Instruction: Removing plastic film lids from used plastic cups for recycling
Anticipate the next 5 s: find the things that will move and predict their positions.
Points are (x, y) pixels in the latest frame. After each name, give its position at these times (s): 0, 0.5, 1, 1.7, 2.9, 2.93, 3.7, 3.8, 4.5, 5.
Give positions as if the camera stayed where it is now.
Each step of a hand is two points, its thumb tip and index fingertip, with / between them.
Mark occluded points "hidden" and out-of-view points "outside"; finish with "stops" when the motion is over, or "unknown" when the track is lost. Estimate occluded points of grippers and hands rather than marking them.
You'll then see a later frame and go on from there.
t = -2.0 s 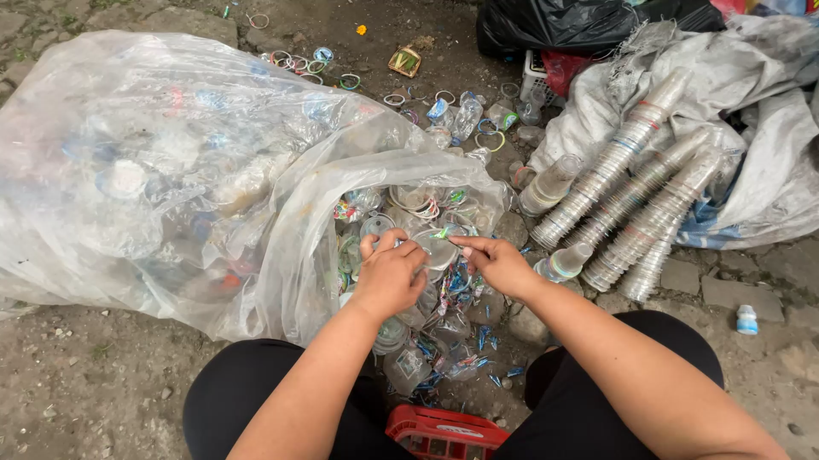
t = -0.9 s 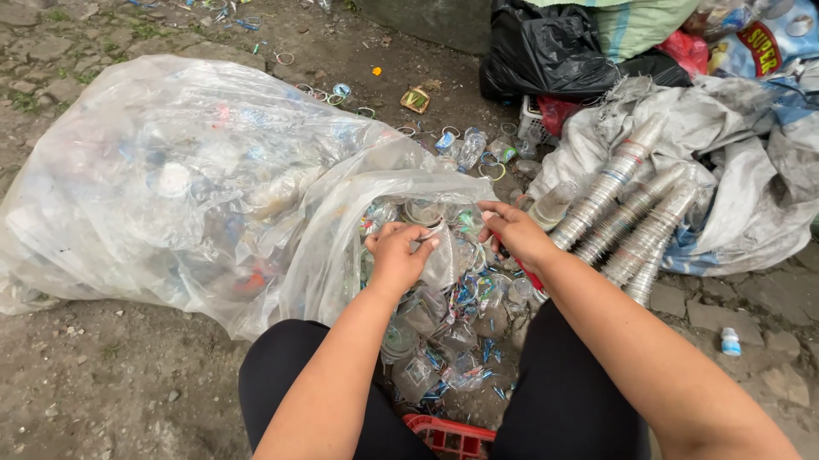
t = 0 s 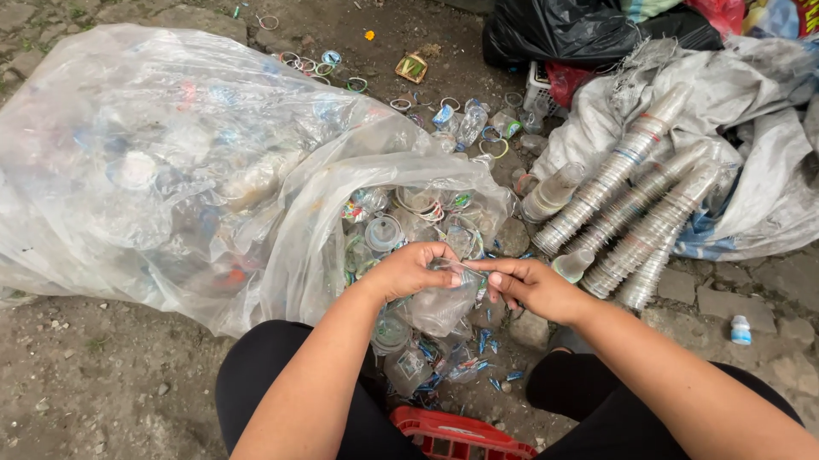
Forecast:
clear plastic cup: (443, 299) (443, 296) (444, 283) (443, 269) (457, 245) (457, 245) (436, 230) (435, 230) (440, 233) (467, 273)
red-handled knife: (480, 272) (477, 273) (463, 258) (516, 278) (498, 263) (498, 263) (466, 258) (466, 258) (475, 254) (524, 274)
left hand: (458, 284)/(457, 269) (451, 283)/(453, 272) (445, 261)/(443, 258) (440, 243)/(442, 242) (441, 240)/(435, 233) (439, 240)/(435, 234) (446, 248)/(443, 250) (447, 250)/(443, 252) (445, 255)/(442, 253) (436, 257)/(435, 253)
right hand: (496, 277)/(473, 265) (489, 276)/(467, 261) (472, 265)/(458, 252) (493, 240)/(475, 222) (462, 275)/(471, 248) (462, 276)/(472, 245) (472, 271)/(459, 243) (471, 271)/(458, 244) (482, 257)/(461, 236) (506, 251)/(479, 225)

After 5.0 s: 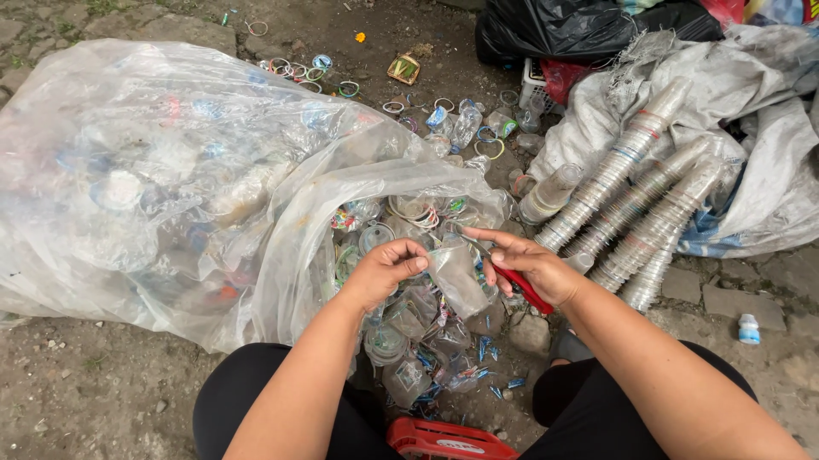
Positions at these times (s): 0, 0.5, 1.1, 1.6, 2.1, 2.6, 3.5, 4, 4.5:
clear plastic cup: (458, 279) (448, 287) (439, 291) (437, 305) (433, 310) (432, 311) (433, 300) (441, 281) (436, 286)
red-handled knife: (514, 279) (515, 281) (485, 276) (469, 274) (467, 279) (465, 280) (457, 273) (477, 248) (467, 264)
left hand: (426, 263)/(426, 259) (423, 260)/(424, 259) (434, 261)/(432, 258) (434, 274)/(432, 274) (433, 276)/(429, 279) (432, 276)/(427, 281) (433, 269)/(429, 271) (443, 267)/(436, 264) (437, 264)/(431, 264)
right hand: (495, 256)/(468, 230) (495, 264)/(472, 248) (477, 264)/(459, 252) (472, 281)/(450, 266) (476, 281)/(451, 272) (474, 281)/(452, 274) (467, 276)/(446, 266) (481, 252)/(466, 239) (476, 271)/(453, 256)

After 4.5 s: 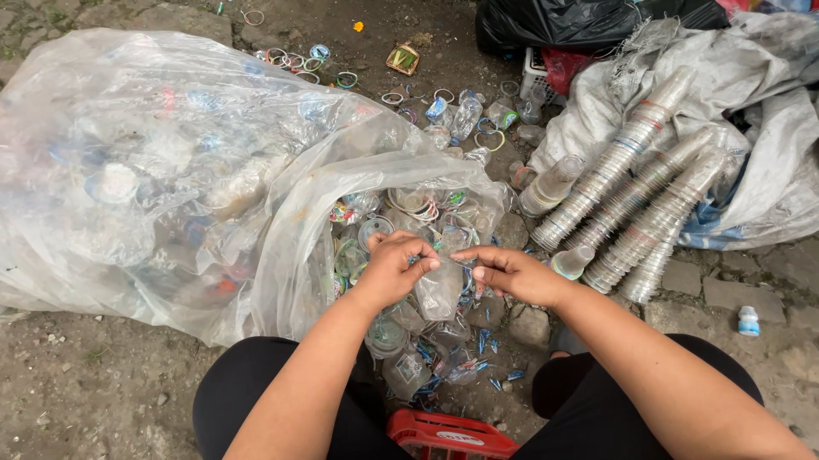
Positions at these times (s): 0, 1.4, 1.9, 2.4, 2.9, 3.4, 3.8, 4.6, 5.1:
clear plastic cup: (438, 285) (444, 280) (444, 280) (442, 292) (441, 284) (435, 290) (426, 292) (443, 268) (444, 266)
red-handled knife: (468, 263) (512, 282) (513, 281) (470, 265) (514, 277) (485, 281) (466, 270) (518, 272) (510, 281)
left hand: (439, 263)/(433, 263) (426, 249)/(429, 250) (426, 249)/(428, 251) (440, 264)/(438, 262) (442, 265)/(437, 263) (441, 265)/(436, 264) (441, 265)/(435, 264) (425, 246)/(425, 244) (425, 241)/(425, 243)
right hand: (478, 271)/(455, 255) (491, 257)/(469, 241) (488, 254)/(470, 241) (478, 270)/(460, 256) (488, 249)/(476, 236) (477, 272)/(457, 260) (472, 274)/(455, 261) (496, 235)/(488, 223) (483, 252)/(464, 232)

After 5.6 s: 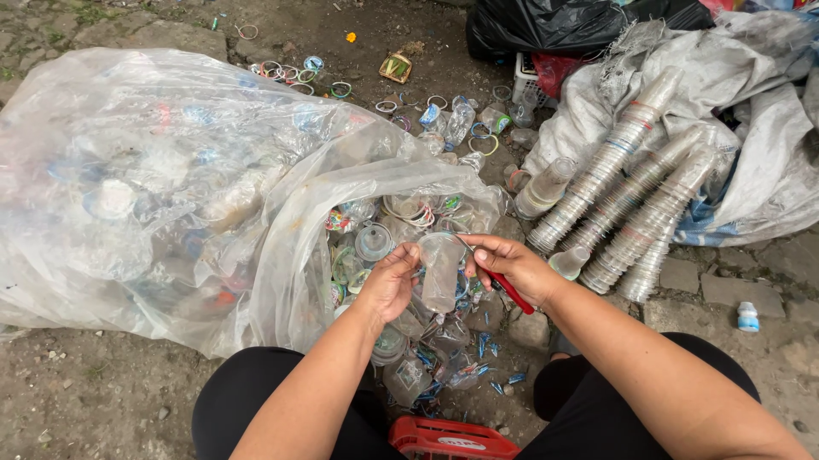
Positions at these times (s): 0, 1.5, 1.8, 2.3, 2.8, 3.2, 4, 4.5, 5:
clear plastic cup: (439, 271) (445, 274) (435, 256) (443, 253) (512, 246) (579, 247) (566, 259) (570, 261) (588, 246)
red-handled knife: (502, 281) (513, 293) (486, 274) (507, 305) (584, 299) (602, 232) (588, 242) (579, 248) (559, 248)
left hand: (419, 248)/(419, 251) (420, 251)/(421, 251) (405, 251)/(405, 253) (438, 265)/(429, 253) (461, 276)/(446, 253) (460, 276)/(451, 263) (464, 292)/(455, 277) (467, 324)/(458, 310) (411, 279)/(400, 267)
right hand: (479, 253)/(461, 237) (472, 254)/(461, 237) (454, 277)/(464, 254) (465, 258)/(472, 257) (537, 244)/(547, 244) (586, 246)/(609, 236) (572, 254)/(587, 246) (573, 251)/(584, 238) (532, 221)/(531, 217)

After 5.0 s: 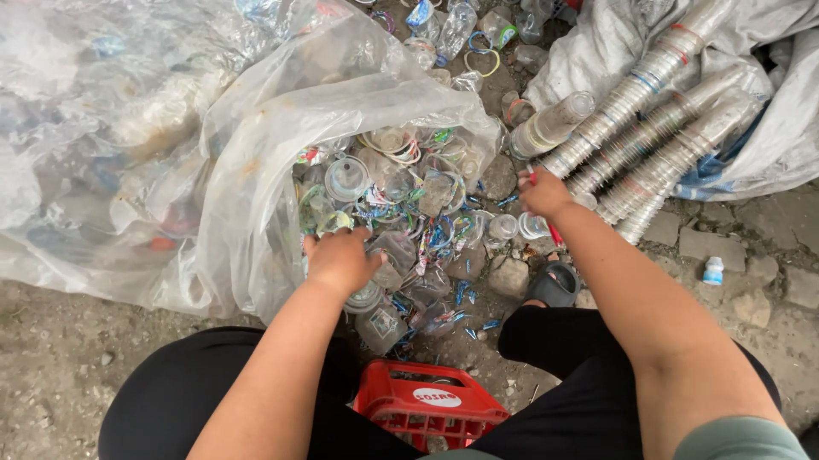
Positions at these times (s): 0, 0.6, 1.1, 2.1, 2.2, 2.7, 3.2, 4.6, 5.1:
red-handled knife: (546, 217) (487, 206) (507, 189) (457, 267) (452, 272) (459, 279) (472, 286) (427, 264) (442, 252)
plastic cup with blue film lid: (475, 227) (475, 227) (491, 210) (393, 264) (396, 261) (397, 279) (386, 275) (380, 273) (397, 256)
left hand: (379, 257)/(366, 238) (387, 265)/(376, 246) (378, 251)/(368, 234) (411, 282)/(388, 245) (407, 281)/(389, 247) (410, 288)/(401, 265) (407, 258)/(395, 244) (405, 249)/(388, 227) (420, 277)/(385, 219)
right hand: (521, 185)/(521, 178) (489, 213)/(488, 208) (511, 193)/(508, 191) (457, 270)/(441, 232) (445, 285)/(434, 238) (450, 263)/(428, 248) (441, 266)/(420, 247) (432, 269)/(411, 250) (449, 251)/(435, 232)

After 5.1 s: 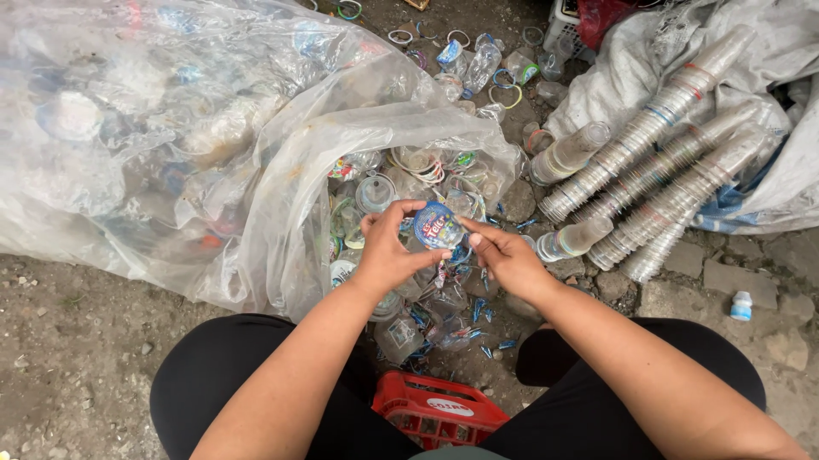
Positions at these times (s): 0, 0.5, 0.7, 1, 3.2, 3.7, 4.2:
red-handled knife: (471, 239) (503, 254) (499, 224) (470, 253) (444, 256) (443, 260) (456, 261)
plastic cup with blue film lid: (435, 229) (437, 236) (432, 238) (431, 237) hidden hidden (398, 244)
left hand: (453, 254)/(422, 204) (449, 265)/(427, 210) (444, 265)/(429, 208) (434, 263)/(436, 213) unknown
right hand: (477, 238)/(464, 221) (488, 223)/(478, 208) (495, 222)/(488, 202) (469, 266)/(452, 231) (447, 268)/(431, 241) (440, 263)/(425, 239) (458, 273)/(441, 244)

